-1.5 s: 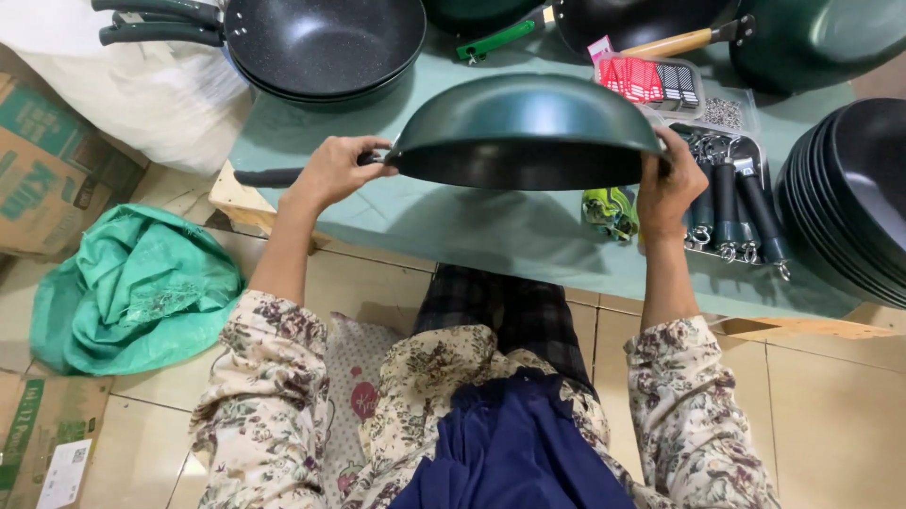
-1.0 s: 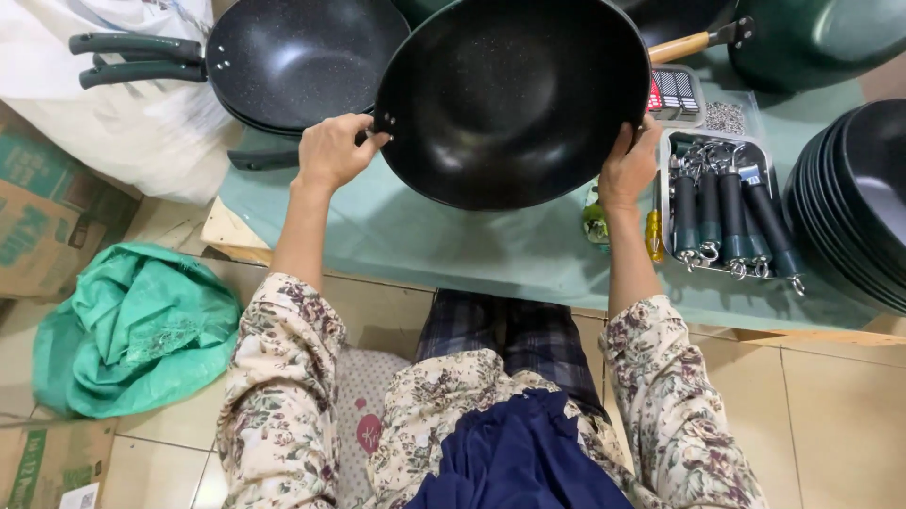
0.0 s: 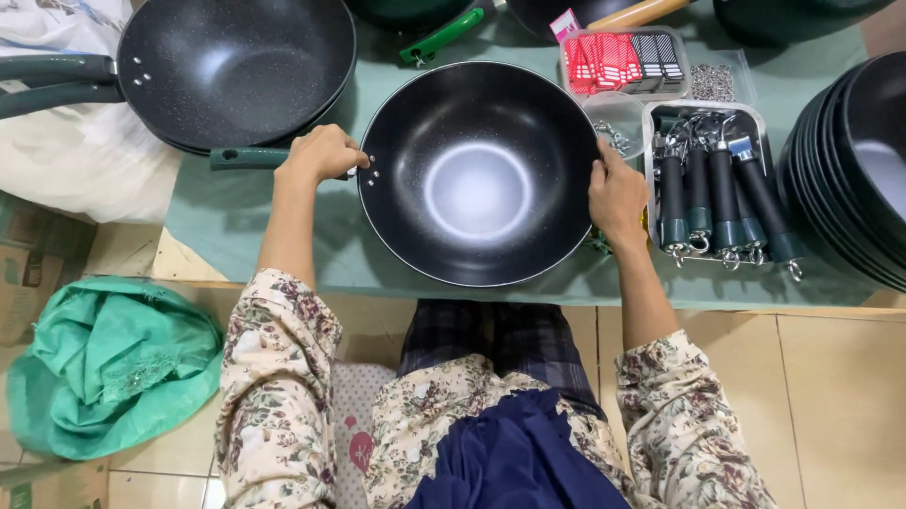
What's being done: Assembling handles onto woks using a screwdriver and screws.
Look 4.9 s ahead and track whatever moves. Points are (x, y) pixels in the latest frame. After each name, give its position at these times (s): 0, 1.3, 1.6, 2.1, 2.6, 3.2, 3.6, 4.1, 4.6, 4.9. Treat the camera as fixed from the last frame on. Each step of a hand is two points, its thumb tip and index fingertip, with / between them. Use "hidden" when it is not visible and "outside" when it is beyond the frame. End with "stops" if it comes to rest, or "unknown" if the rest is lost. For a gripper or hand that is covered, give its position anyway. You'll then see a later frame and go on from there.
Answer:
black wok with dark green handle: (478, 173) (482, 177) (482, 177) (482, 177) (482, 177) (503, 177) stops
yellow-handled screwdriver: (641, 207) (641, 207) (638, 214) (675, 315) (531, 277) (455, 150) (442, 157) stops
left hand: (369, 164)/(358, 172) (606, 261)/(606, 230) (606, 255)/(609, 223) (620, 292)/(624, 257) (495, 254)/(507, 225) (366, 165)/(363, 160) (375, 176)/(375, 178) (371, 178)/(370, 181) (374, 180)/(368, 186) (377, 183)/(373, 186)
right hand: (597, 165)/(598, 140) (630, 253)/(644, 233) (626, 254)/(640, 239) (697, 380)/(699, 355) (563, 318)/(566, 282) (492, 153)/(487, 134) (479, 158)/(474, 140) (481, 158)/(475, 140) (485, 160)/(467, 131) (487, 143)/(483, 136)

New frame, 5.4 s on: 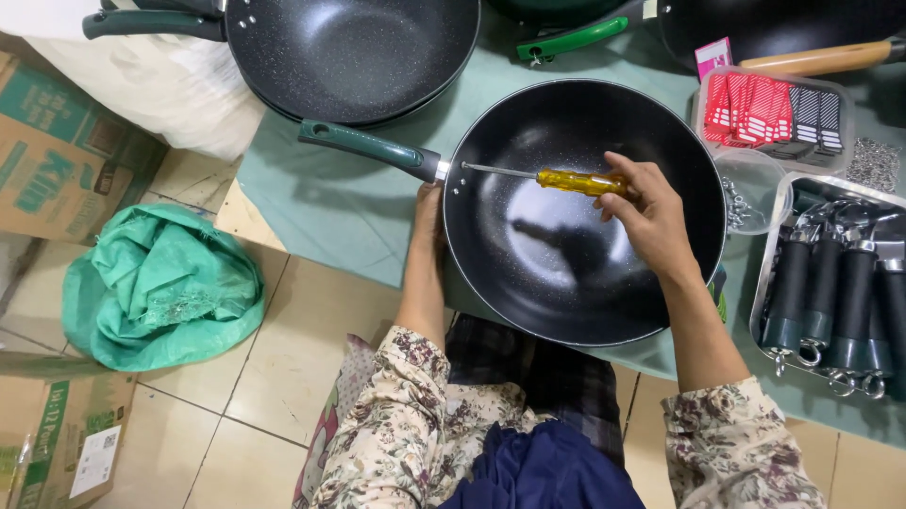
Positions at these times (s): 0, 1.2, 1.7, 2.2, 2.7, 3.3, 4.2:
left hand: (457, 184)/(453, 187) (451, 185)/(450, 184) (440, 212)/(439, 209) (428, 220)/(429, 216) (424, 220)/(426, 214) (457, 176)/(459, 169) (453, 176)/(456, 170)
right hand: (608, 196)/(609, 154) (613, 189)/(613, 166) (613, 188)/(612, 169) stops

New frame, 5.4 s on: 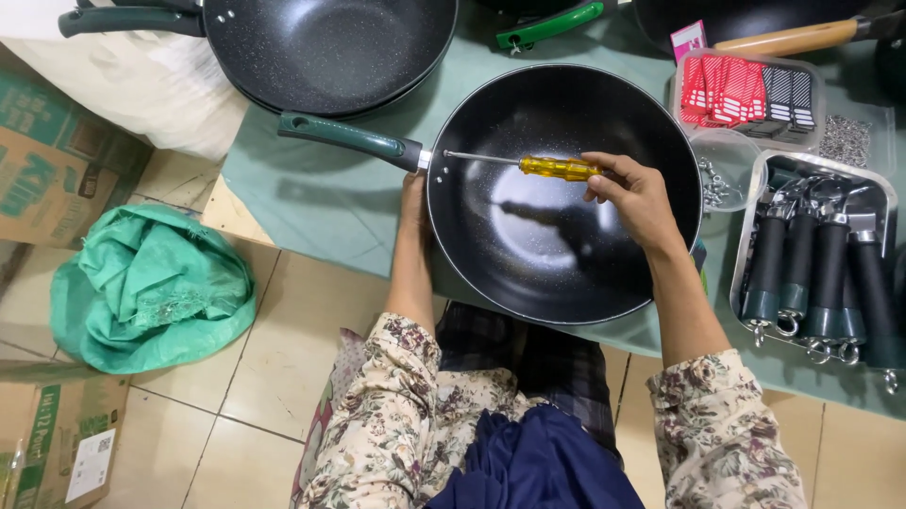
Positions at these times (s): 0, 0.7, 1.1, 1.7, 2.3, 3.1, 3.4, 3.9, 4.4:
yellow-handled screwdriver: (524, 164) (530, 176) (526, 187) stops
right hand: (591, 180)/(586, 157) (597, 187)/(595, 168) (592, 201)/(587, 184) (590, 198)/(586, 182) (591, 196)/(587, 181) (592, 205)/(588, 176) (594, 194)/(583, 183) (592, 204)/(590, 181) (589, 205)/(584, 182)

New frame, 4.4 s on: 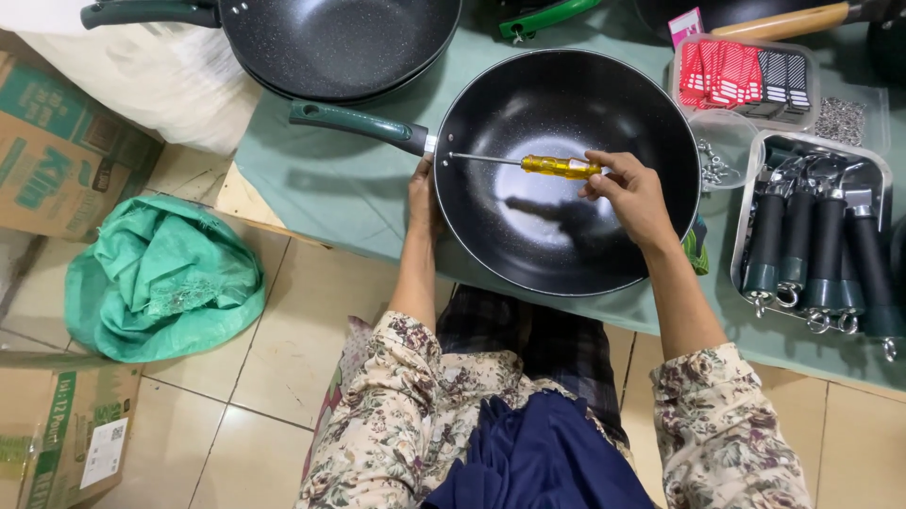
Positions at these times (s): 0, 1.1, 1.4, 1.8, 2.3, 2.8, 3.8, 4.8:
right hand: (592, 177)/(587, 155) (592, 167)/(586, 155) (588, 179)/(586, 158) (592, 164)/(585, 157) (592, 175)/(590, 157) (591, 175)/(585, 153) (587, 170)/(585, 154) (594, 158)/(591, 144)

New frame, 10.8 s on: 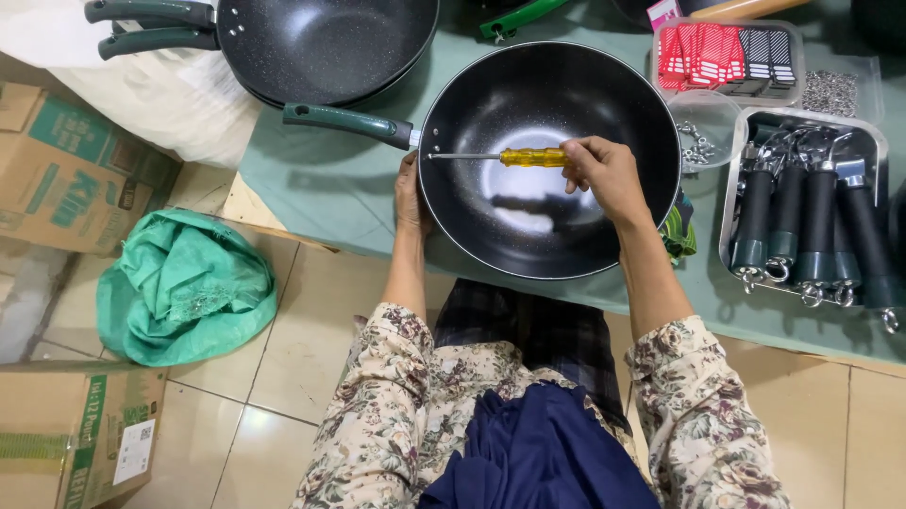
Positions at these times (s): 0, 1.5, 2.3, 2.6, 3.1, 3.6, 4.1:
yellow-handled screwdriver: (505, 156) (501, 149) (502, 152) (498, 158) (612, 196) (725, 263) (698, 228)
left hand: (420, 156)/(424, 155) (418, 157)/(423, 155) (419, 157)/(426, 155) (406, 166)/(404, 159) (617, 255)/(630, 229) (707, 315)/(719, 293) (632, 281)/(636, 275)
right hand: (569, 148)/(563, 145) (561, 154)/(562, 130) (563, 157)/(563, 136) (559, 169)/(560, 147) (653, 254)/(676, 233) (721, 320)/(747, 313) (681, 281)/(684, 269)

